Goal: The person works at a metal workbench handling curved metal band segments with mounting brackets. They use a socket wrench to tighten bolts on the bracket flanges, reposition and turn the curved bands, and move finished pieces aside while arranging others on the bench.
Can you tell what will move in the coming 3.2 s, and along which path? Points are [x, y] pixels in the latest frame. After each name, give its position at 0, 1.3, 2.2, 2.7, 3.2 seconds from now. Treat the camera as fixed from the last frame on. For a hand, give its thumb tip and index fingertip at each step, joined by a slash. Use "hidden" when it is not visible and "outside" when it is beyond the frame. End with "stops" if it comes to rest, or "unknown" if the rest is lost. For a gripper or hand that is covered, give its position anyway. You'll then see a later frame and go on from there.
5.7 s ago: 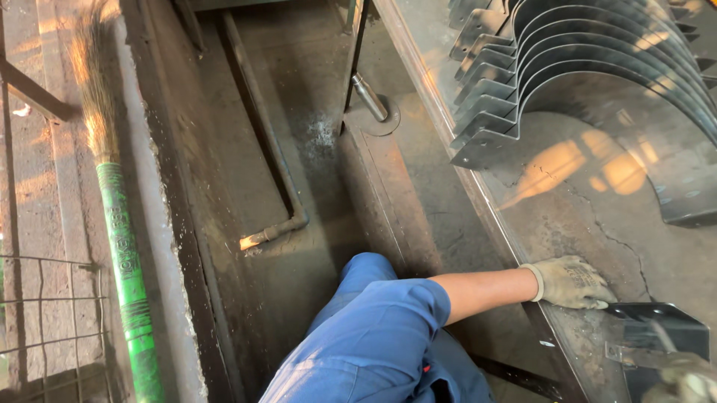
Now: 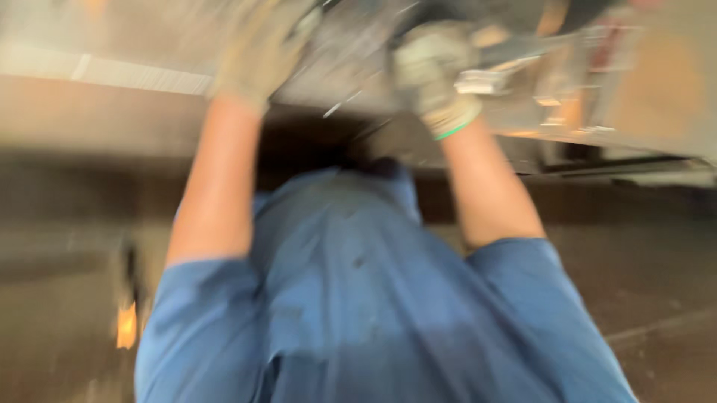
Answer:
cylindrical steel hand tool: hidden [468, 106] [462, 101] [399, 104] [408, 78]
right hand: [410, 80]/[410, 81] [444, 78]/[435, 87] [439, 68]/[426, 86] [377, 76]/[377, 69] [388, 60]/[390, 38]

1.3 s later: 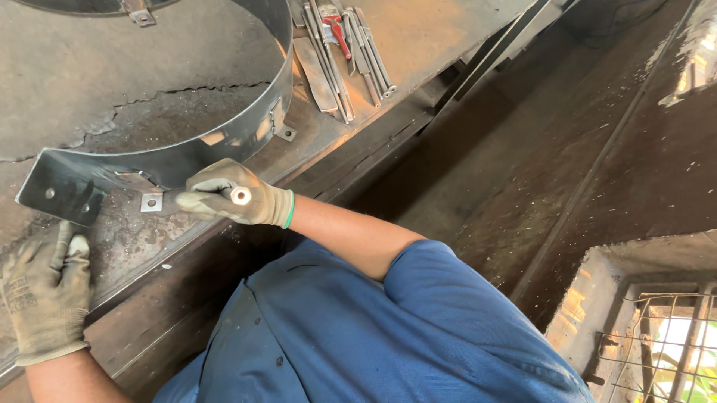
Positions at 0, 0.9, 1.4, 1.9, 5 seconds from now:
cylindrical steel hand tool: [240, 196] [233, 196] [188, 240] [177, 218] [181, 165]
left hand: [78, 260]/[69, 242] [81, 252]/[70, 238] [83, 253]/[71, 234] [92, 246]/[78, 224] unknown
right hand: [191, 204]/[203, 205] [181, 201]/[198, 209] [142, 245]/[144, 236] [146, 224]/[131, 210] [151, 172]/[174, 177]

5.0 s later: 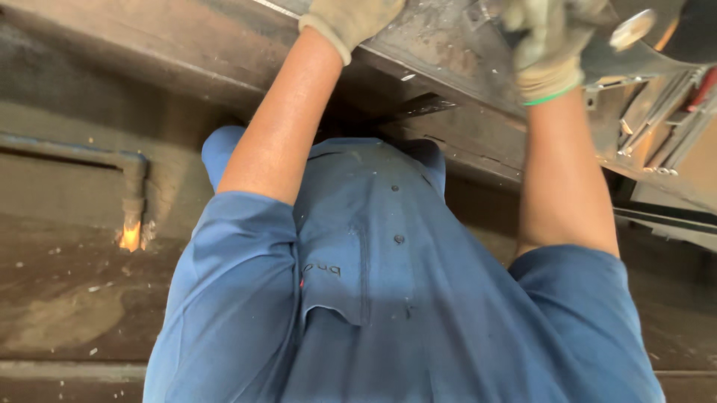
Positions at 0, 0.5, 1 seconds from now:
cylindrical steel hand tool: [549, 25] [660, 116] [643, 131]
right hand: outside/[519, 22] outside/[706, 152] [672, 165]/[678, 129]

